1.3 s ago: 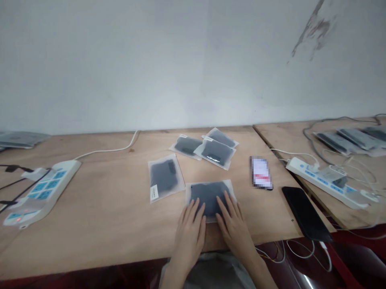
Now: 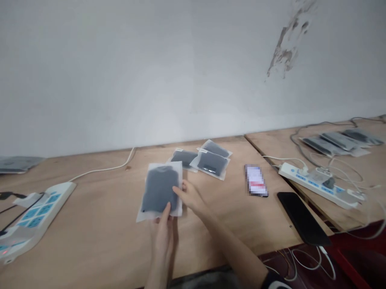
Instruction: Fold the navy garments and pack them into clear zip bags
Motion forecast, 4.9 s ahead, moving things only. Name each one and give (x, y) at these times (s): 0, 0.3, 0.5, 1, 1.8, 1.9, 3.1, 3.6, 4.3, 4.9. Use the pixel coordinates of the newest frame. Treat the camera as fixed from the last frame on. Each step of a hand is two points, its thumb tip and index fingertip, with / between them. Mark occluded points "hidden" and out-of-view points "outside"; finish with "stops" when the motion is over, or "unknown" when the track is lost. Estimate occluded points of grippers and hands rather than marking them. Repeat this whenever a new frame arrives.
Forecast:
clear zip bag with white label: (210, 164) (210, 164) (210, 164) (209, 163) (212, 175) (213, 189) (210, 209) (211, 212) (210, 213) (208, 207)
navy garment: (211, 164) (211, 164) (211, 164) (210, 163) (213, 175) (214, 189) (210, 208) (211, 209) (211, 211) (210, 206)
right hand: (174, 187)/(173, 186) (168, 183)/(170, 186) (171, 183)/(172, 184) (219, 159)/(218, 156) (221, 169)/(223, 172) (221, 180)/(223, 181) (243, 216)/(242, 217) (235, 204)/(236, 204) (229, 190)/(229, 194) (218, 216)/(219, 222)

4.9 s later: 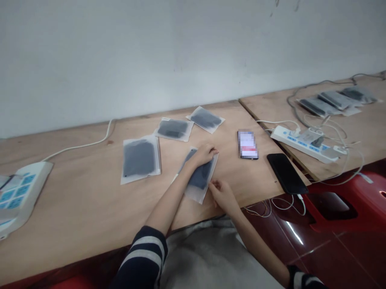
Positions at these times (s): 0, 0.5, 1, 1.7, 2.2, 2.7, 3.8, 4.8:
clear zip bag with white label: (197, 174) (199, 178) (201, 181) (197, 182) (173, 187) (155, 190) stops
navy garment: (199, 173) (201, 177) (202, 178) (203, 180) (212, 179) (206, 182) (206, 190) (206, 185)
left hand: (217, 151)/(216, 155) (227, 162)/(228, 163) (186, 166)/(190, 167) (179, 174)/(180, 180) (150, 183)/(152, 185) (171, 186)/(170, 182) (189, 167)/(190, 170) (188, 178)/(189, 170)
right hand: (208, 181)/(208, 186) (202, 200)/(201, 206) (218, 183)/(214, 181) (210, 178)/(209, 180) (220, 179)/(231, 186) (214, 200)/(225, 220) (216, 168)/(213, 162) (224, 169)/(216, 161)

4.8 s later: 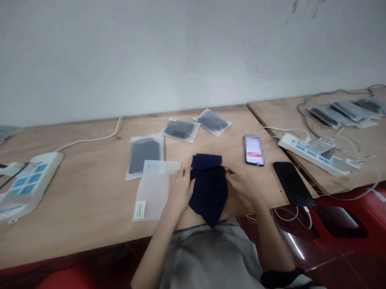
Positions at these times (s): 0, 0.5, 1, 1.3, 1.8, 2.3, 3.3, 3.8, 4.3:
navy garment: (209, 188) (207, 186) (207, 180) (208, 180) (207, 178) (208, 172) (208, 169) (208, 163) (207, 162)
left hand: (191, 179)/(193, 171) (198, 161)/(199, 159) (206, 155)/(207, 146) (207, 157)/(207, 145) (194, 204)/(189, 188) (197, 195)/(198, 181) (199, 202)/(197, 194) (202, 188)/(206, 181) (200, 178)/(204, 180)
right hand: (228, 174)/(220, 164) (215, 150)/(213, 150) (213, 155)/(210, 147) (215, 162)/(212, 152) (224, 199)/(216, 196) (223, 191)/(222, 184) (221, 194)/(222, 195) (215, 185)/(216, 182) (222, 181)/(214, 181)

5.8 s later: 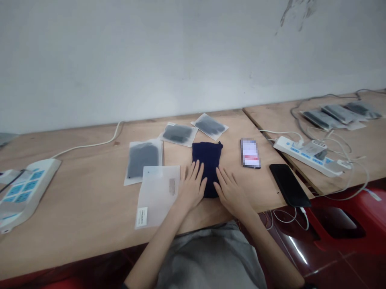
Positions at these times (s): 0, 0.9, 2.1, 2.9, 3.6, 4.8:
navy garment: (207, 169) (205, 172) (209, 194) (209, 176) (208, 179) (207, 179)
left hand: (206, 179)/(204, 164) (196, 192)/(190, 175) (200, 158)/(199, 154) (195, 164)/(199, 162) (204, 188)/(206, 184) (183, 207)/(172, 196)
right hand: (215, 184)/(214, 169) (216, 198)/(218, 175) (215, 148)/(212, 146) (219, 161)/(213, 158) (219, 186)/(213, 177) (213, 175)/(221, 164)

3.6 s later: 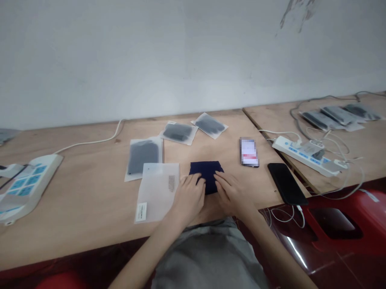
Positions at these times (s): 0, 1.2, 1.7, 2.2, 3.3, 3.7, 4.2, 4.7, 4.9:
clear zip bag with white label: (157, 191) (157, 191) (159, 188) (178, 175) (179, 173) (180, 170) (190, 170) stops
navy garment: (206, 177) (206, 177) (210, 184) (210, 190) (216, 199) (219, 198) (220, 197) (213, 187) (214, 186)
left hand: (202, 186)/(204, 182) (181, 204)/(170, 193) (175, 204)/(176, 193) (190, 188)/(191, 179) (189, 186)/(190, 188) (186, 185)/(191, 186) (187, 188)/(194, 174) (193, 194)/(198, 174) (197, 195)/(200, 175)
right hand: (217, 184)/(212, 175) (211, 173)/(220, 163) (223, 180)/(226, 187) (224, 189)/(215, 187) (216, 183)/(220, 168) (218, 184)/(220, 175) (224, 182)/(222, 175) (219, 174)/(219, 170) (220, 174)/(225, 170)

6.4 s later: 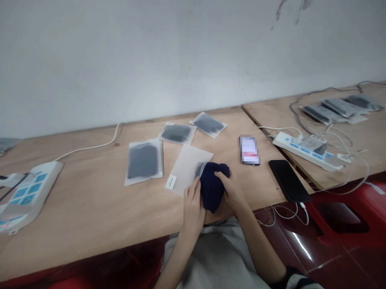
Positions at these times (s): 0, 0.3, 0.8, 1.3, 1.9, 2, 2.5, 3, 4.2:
clear zip bag with white label: (189, 172) (190, 172) (193, 175) (193, 170) (189, 174) (189, 174) (189, 176) (192, 171) (200, 165)
navy garment: (212, 184) (212, 184) (209, 179) (208, 175) (203, 178) (203, 178) (203, 180) (203, 174) (206, 166)
left hand: (199, 195)/(203, 179) (199, 194)/(204, 179) (197, 195)/(207, 179) (192, 198)/(205, 176) (194, 187)/(199, 175) (194, 187)/(199, 175) (194, 188)/(203, 172) (192, 192)/(203, 172) (198, 183)/(200, 172)
right hand: (215, 172)/(216, 167) (214, 175)/(213, 168) (211, 169)/(211, 164) (212, 172)/(219, 164) (209, 171)/(208, 172) (207, 173)/(207, 175) (205, 177)/(205, 172) (211, 170)/(213, 165) (212, 168)/(217, 161)

